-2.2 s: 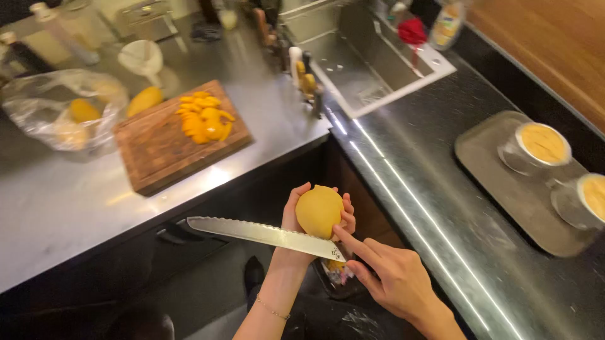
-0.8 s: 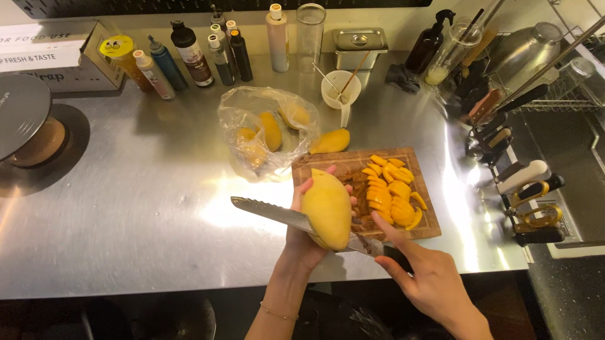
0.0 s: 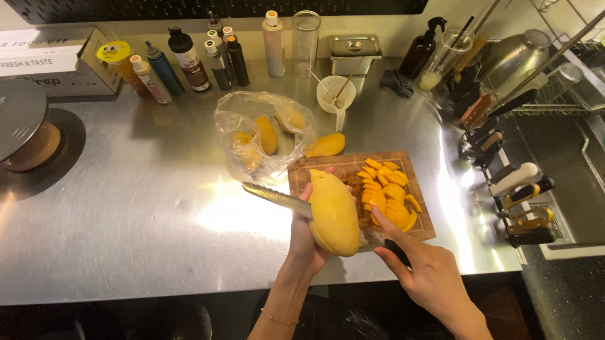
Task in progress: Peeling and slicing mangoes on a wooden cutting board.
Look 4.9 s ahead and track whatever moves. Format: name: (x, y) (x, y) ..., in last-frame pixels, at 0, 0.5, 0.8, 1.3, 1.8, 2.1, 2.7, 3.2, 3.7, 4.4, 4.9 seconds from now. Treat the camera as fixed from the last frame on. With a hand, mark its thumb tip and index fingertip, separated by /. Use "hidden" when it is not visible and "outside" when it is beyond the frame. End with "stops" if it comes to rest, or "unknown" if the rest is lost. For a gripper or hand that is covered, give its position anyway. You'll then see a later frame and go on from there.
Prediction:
long serrated knife: (326, 217) (334, 215) (327, 203) (338, 196) (373, 220) (457, 260) outside outside (453, 245) (390, 211) (505, 313)
yellow mango being carved: (333, 213) (328, 214) (345, 225) (349, 230) (365, 248) (441, 289) outside outside (359, 265) (346, 198) (517, 301)
large oval mango cheek: hidden hidden hidden hidden hidden hidden hidden outside (412, 263) (359, 205) (359, 205)
left hand: (307, 185)/(334, 169) (305, 184)/(335, 170) (320, 190)/(347, 175) (330, 201)/(355, 180) (340, 269)/(388, 253) (433, 324)/(459, 311) outside outside (352, 254)/(362, 240) (340, 178)/(340, 164) (524, 280)/(510, 257)
right hand: (376, 253)/(374, 209) (384, 249)/(384, 207) (377, 239)/(375, 198) (386, 233)/(387, 192) (441, 266)/(458, 217) (525, 322)/(560, 275) outside outside (439, 266)/(421, 272) (387, 241)/(402, 213) outside

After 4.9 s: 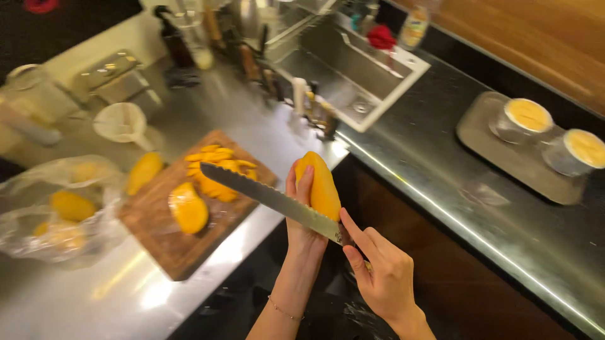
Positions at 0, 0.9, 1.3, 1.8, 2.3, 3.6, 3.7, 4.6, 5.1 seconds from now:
long serrated knife: (295, 210) (442, 235) (449, 230) (450, 209) (453, 205) (417, 256) (426, 258) (423, 262) (418, 250)
yellow mango being carved: (320, 188) (459, 216) (472, 222) (486, 236) (484, 256) (417, 222) (421, 223) (438, 230) (438, 238)
left hand: (307, 172)/(302, 160) (453, 195)/(442, 179) (469, 201)/(454, 181) (485, 212)/(469, 189) (490, 230)/(477, 206) (403, 206)/(405, 198) (407, 208)/(409, 201) (425, 212)/(423, 201) (420, 219)/(419, 207)
right hand: (344, 244)/(345, 211) (503, 265)/(502, 231) (510, 259)/(512, 225) (515, 245)/(516, 212) (511, 241)/(504, 210) (476, 280)/(465, 242) (484, 280)/(475, 241) (490, 279)/(477, 236) (480, 268)/(473, 229)

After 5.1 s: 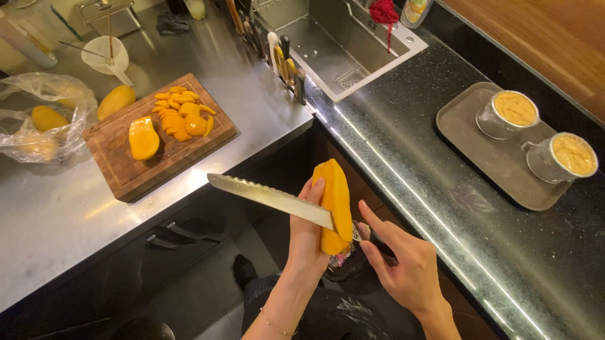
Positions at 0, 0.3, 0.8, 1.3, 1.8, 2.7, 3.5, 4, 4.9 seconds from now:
long serrated knife: (304, 210) (273, 192) (106, 146) (11, 110) outside (99, 99) (28, 112) (56, 98) outside
yellow mango being carved: (334, 206) (309, 198) (153, 159) (77, 132) (66, 117) (109, 152) (53, 143) (33, 122) (19, 116)
thin pointed mango slice: hidden hidden hidden hidden (75, 105) (86, 121) (86, 121) (86, 121) hidden
left hand: (317, 182)/(328, 173) (292, 174)/(304, 165) (126, 138)/(141, 129) (54, 121)/(53, 113) (46, 99)/(57, 92) (97, 137)/(112, 134) (50, 119)/(63, 113) (16, 110)/(38, 108) (7, 102)/(21, 95)
right hand: (361, 242)/(364, 202) (329, 219)/(327, 179) (162, 157)/(149, 125) (67, 115)/(45, 87) (44, 83)/(21, 59) (120, 112)/(111, 96) (68, 115)/(64, 94) (79, 111)/(79, 85) (32, 129)/(14, 99)

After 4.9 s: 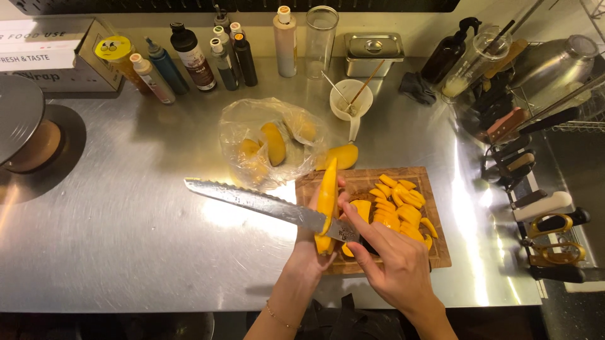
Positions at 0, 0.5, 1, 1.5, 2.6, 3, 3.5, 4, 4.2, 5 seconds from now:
long serrated knife: (295, 214) (300, 192) outside (342, 216) (300, 217) (307, 213) (304, 218) (306, 214) (308, 207) (314, 218)
yellow mango being carved: (326, 205) (338, 220) (347, 225) (325, 201) (326, 198) (329, 201) (336, 217) (336, 226) (336, 228) (348, 239)
strip of mango peel: hidden hidden hidden hidden hidden hidden hidden (350, 244) (351, 244) (360, 253)
left hand: (324, 185)/(339, 184) (331, 198)/(352, 201) (343, 204)/(378, 193) (308, 175)/(342, 164) (304, 172)/(314, 164) (308, 177)/(318, 167) (326, 177)/(338, 161) (336, 185)/(355, 168) (335, 185)/(356, 170) (356, 197)/(377, 193)
right hand: (348, 244)/(349, 205) (356, 225)/(349, 193) (490, 281)/(481, 265) (413, 269)/(419, 212) (347, 257)/(352, 221) (352, 254)/(357, 224) (359, 255)/(365, 221) (365, 254)/(366, 217) (366, 250)/(366, 214) (374, 262)/(377, 223)

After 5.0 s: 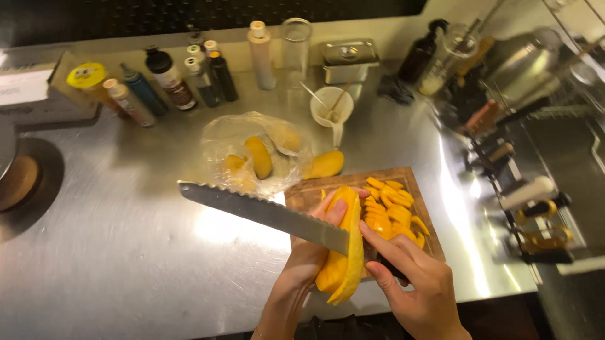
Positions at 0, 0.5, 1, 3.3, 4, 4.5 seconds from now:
long serrated knife: (304, 227) (488, 286) outside hidden outside outside
yellow mango being carved: (339, 244) outside outside hidden outside outside
strip of mango peel: (353, 257) outside outside hidden hidden hidden
left hand: (342, 202)/(363, 196) (506, 325)/(519, 327) outside outside outside outside
right hand: (367, 264)/(366, 226) outside/(571, 338) outside unknown

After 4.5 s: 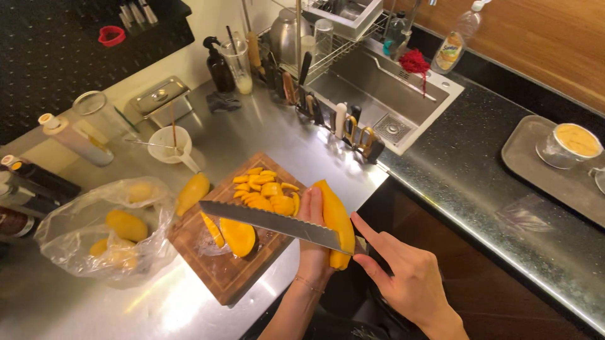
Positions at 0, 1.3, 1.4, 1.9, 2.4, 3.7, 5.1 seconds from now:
long serrated knife: (302, 229) (513, 190) (524, 190) (529, 206) (533, 216) (391, 209) (264, 206)
yellow mango being carved: (336, 224) (507, 249) (507, 250) (508, 246) (491, 252) hidden hidden
narrow mango sliver: hidden hidden hidden (527, 228) (500, 240) (331, 240) hidden
left hand: (312, 192)/(322, 185) (504, 214)/(525, 225) (506, 211)/(528, 227) (528, 221)/(515, 210) (503, 230)/(489, 224) (329, 244)/(328, 240) (219, 220)/(208, 220)
right hand: (357, 258)/(358, 214) (556, 233)/(541, 200) (561, 235)/(546, 200) (543, 228)/(536, 222) (508, 244)/(498, 242) (408, 240)/(400, 235) (285, 225)/(289, 233)

